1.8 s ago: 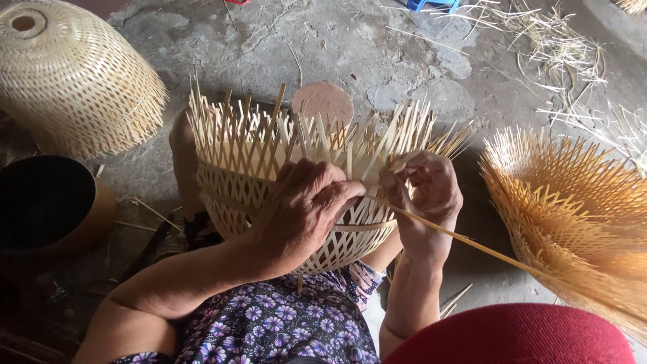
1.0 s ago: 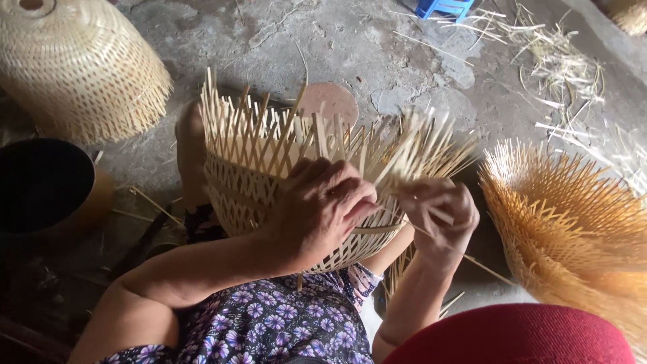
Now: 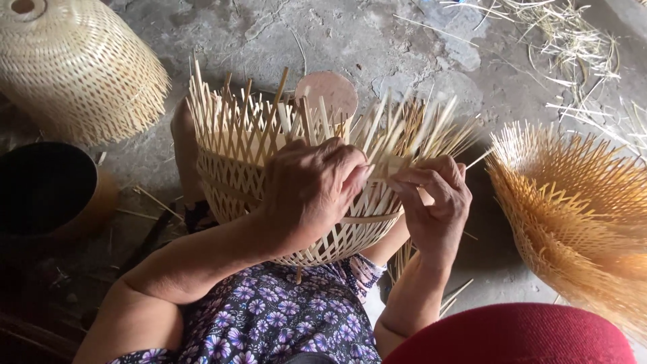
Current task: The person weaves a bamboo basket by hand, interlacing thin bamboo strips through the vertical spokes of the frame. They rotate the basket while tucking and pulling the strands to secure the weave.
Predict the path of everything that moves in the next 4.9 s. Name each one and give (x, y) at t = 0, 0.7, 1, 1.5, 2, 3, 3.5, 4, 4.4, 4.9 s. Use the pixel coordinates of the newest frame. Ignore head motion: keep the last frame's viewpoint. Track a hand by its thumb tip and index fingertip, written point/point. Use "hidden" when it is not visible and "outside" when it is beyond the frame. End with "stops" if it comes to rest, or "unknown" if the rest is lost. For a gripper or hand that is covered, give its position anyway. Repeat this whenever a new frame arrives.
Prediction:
long thin bamboo weaving strip: (460, 170) (452, 184) (455, 184) (464, 184) (473, 203) (462, 184) (454, 178) (458, 181) (463, 188) (470, 203)
left hand: (370, 166)/(356, 168) (373, 171)/(362, 164) (371, 170)/(361, 163) (370, 172)/(359, 166) (372, 170)/(357, 168) (375, 172)/(386, 143) (377, 171)/(385, 145) (376, 173)/(387, 146) (371, 179)/(379, 163) (369, 184)/(374, 178)
right hand: (388, 179)/(399, 173) (378, 263)/(388, 209) (381, 266)/(387, 210) (385, 249)/(381, 220) (398, 189)/(403, 182) (379, 211)/(388, 208) (375, 207)/(384, 205) (364, 209)/(374, 212) (402, 208)/(409, 197) (370, 177)/(385, 163)

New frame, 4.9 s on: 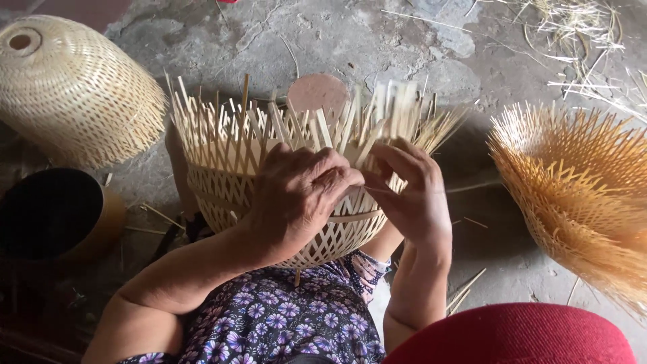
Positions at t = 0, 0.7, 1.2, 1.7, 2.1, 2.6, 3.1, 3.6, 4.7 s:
partly woven pale bamboo basket: (302, 186) (299, 185) (297, 188) (292, 188) (290, 190) (291, 189) (291, 187) (292, 187) (297, 181)
long thin bamboo weaving strip: (455, 189) (461, 203) (467, 197) (449, 208) (446, 212) (453, 230) (449, 223) (458, 197) (456, 180)
left hand: (351, 182)/(354, 175) (358, 187)/(352, 178) (354, 168)/(347, 141) (357, 160)/(361, 131) (354, 161)/(362, 136) (356, 160)/(354, 142) (358, 155)/(347, 157) (361, 158)/(349, 157) (360, 164)/(348, 162)
right hand: (354, 175)/(367, 159) (368, 183)/(375, 157) (371, 167)/(374, 156) (372, 162)/(382, 156) (380, 163)/(391, 147) (382, 168)/(392, 160) (381, 167)/(394, 162) (395, 204)/(412, 180) (373, 237)/(386, 214)

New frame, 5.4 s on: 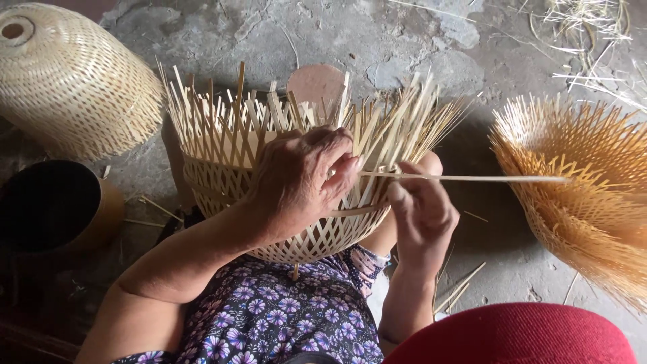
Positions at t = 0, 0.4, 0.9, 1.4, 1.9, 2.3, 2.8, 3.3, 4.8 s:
long thin bamboo weaving strip: (465, 178) (470, 214) (462, 244) (447, 175) (451, 175) (416, 154) (416, 159) (417, 160) hidden
left hand: (357, 162)/(342, 162) (356, 164)/(344, 162) (359, 175)/(356, 163) (361, 183)/(355, 176) (369, 176)/(357, 162) (363, 161)/(354, 146) (340, 203)/(341, 182) (334, 228)/(337, 177) (309, 167)/(292, 146)
right hand: (392, 190)/(401, 171) (371, 173)/(375, 153) (370, 176)/(383, 147) (392, 180)/(397, 174) (383, 174)/(392, 169) (376, 175)/(390, 170) (387, 177)/(398, 173) (382, 175)/(397, 172) (406, 172)/(415, 174)

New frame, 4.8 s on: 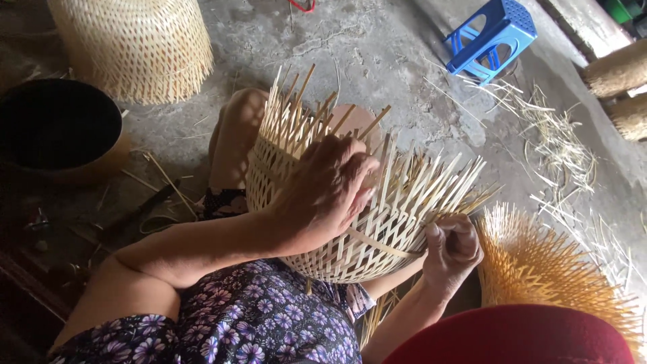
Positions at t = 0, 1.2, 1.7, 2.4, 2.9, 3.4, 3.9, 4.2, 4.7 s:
partly woven pale bamboo basket: (346, 202) (348, 202) (347, 204) (352, 201) (239, 197) (345, 202) (348, 198) stops
left hand: (372, 188)/(372, 165) (375, 185)/(379, 180) (387, 189)/(388, 145) (401, 205)/(407, 167) (254, 185)/(244, 156) (407, 199)/(420, 161) (425, 200)/(438, 162) (426, 193)/(447, 178) (353, 208)/(376, 156)
right hand: (431, 224)/(439, 228) (429, 224)/(439, 230) (429, 225)/(439, 232) (431, 224)/(438, 227) (295, 189)/(306, 181) (419, 222)/(429, 226) (425, 219)/(435, 224) (427, 215)/(437, 218) (436, 217)/(439, 225)

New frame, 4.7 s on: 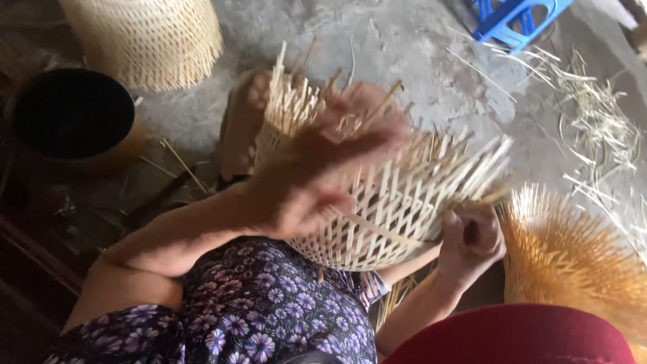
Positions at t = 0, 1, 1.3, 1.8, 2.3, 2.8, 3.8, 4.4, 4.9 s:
partly woven pale bamboo basket: (362, 188) (362, 186) (365, 185) (368, 178) stops
left hand: (363, 198)/(390, 144) (272, 127)/(263, 113) (297, 127)/(290, 116) (361, 247)/(380, 206) (352, 273)/(381, 214) (347, 276)/(379, 215) (356, 258)/(373, 191) (355, 264)/(379, 194) (368, 223)/(387, 186)
right hand: (452, 205)/(455, 214) (469, 237)/(483, 215) (467, 230)/(476, 222) (442, 228)/(445, 231) (434, 221)/(437, 225) (436, 216)/(435, 221) (435, 221)/(434, 226) (436, 219)/(436, 224) (439, 224)/(440, 223)

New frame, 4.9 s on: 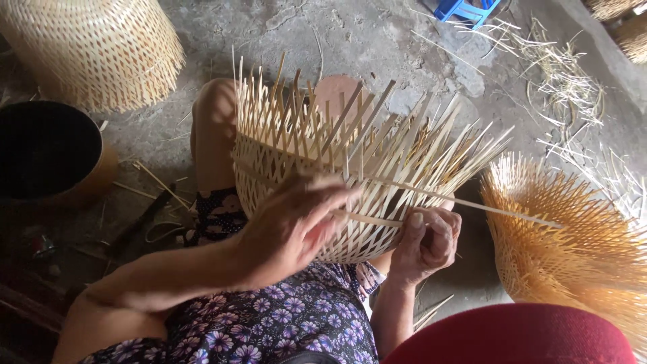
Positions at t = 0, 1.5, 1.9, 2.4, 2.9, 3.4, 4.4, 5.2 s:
long thin bamboo weaving strip: (469, 204) (491, 239) (456, 231) (489, 228) (493, 222) (484, 231) (483, 249) (481, 253)
left hand: (345, 226)/(356, 188) (388, 202)/(395, 189) (392, 201)/(407, 169) (395, 201)/(409, 178) (391, 203)/(414, 167) (389, 204)/(392, 186) (369, 189)/(369, 179) (369, 198)/(374, 184)
right hand: (416, 216)/(418, 215) (400, 196)/(410, 190) (410, 205)/(419, 197) (438, 240)/(424, 224) (394, 253)/(409, 230) (401, 194)/(405, 182) (382, 189)/(398, 169) (376, 186)/(389, 177)

